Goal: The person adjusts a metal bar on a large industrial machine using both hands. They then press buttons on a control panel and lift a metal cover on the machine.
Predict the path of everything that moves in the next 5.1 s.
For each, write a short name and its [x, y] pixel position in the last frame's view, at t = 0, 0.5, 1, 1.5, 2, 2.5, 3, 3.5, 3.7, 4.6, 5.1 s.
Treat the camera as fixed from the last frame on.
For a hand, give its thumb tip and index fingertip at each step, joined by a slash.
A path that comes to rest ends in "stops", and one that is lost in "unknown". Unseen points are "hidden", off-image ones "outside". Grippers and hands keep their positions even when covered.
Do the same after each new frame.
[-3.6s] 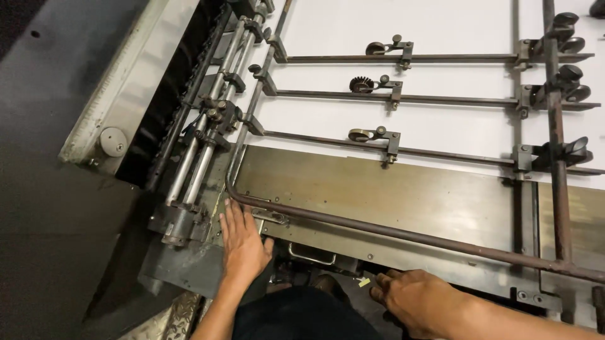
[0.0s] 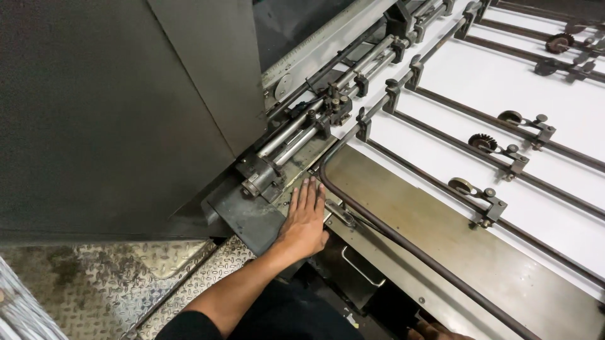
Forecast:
left hand: [323, 232]/[318, 185] [326, 233]/[323, 185] [330, 233]/[328, 189] stops

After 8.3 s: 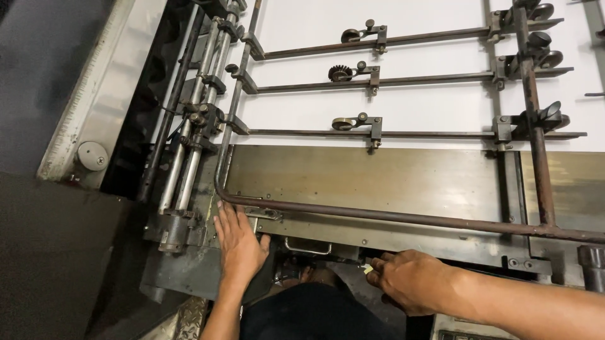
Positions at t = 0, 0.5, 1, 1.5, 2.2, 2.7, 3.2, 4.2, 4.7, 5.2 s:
right hand: [401, 294]/[371, 271] [403, 294]/[372, 270] [403, 294]/[371, 271] [405, 293]/[370, 270] [400, 294]/[370, 271] [408, 297]/[378, 273] [400, 295]/[385, 278] [406, 304]/[394, 284] [391, 296]/[393, 282] [401, 298]/[380, 278]

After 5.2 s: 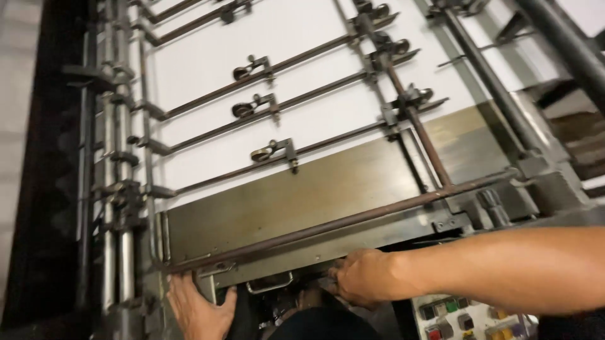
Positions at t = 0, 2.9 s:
right hand: [358, 298]/[335, 287] [354, 322]/[324, 315]

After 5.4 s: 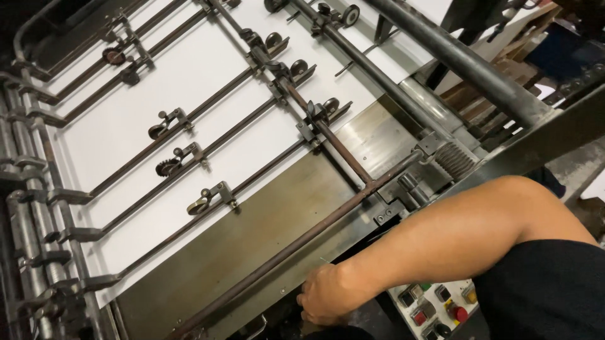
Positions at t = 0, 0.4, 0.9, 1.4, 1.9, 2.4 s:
right hand: [316, 318]/[316, 306] [336, 310]/[309, 308] [329, 313]/[302, 308] [329, 313]/[304, 308] [323, 315]/[316, 298] [332, 320]/[323, 309]

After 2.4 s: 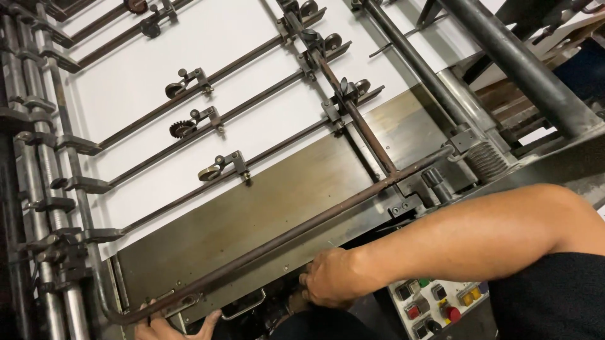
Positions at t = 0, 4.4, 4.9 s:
left hand: [212, 313]/[150, 306] [186, 315]/[110, 316] [186, 313]/[116, 314]

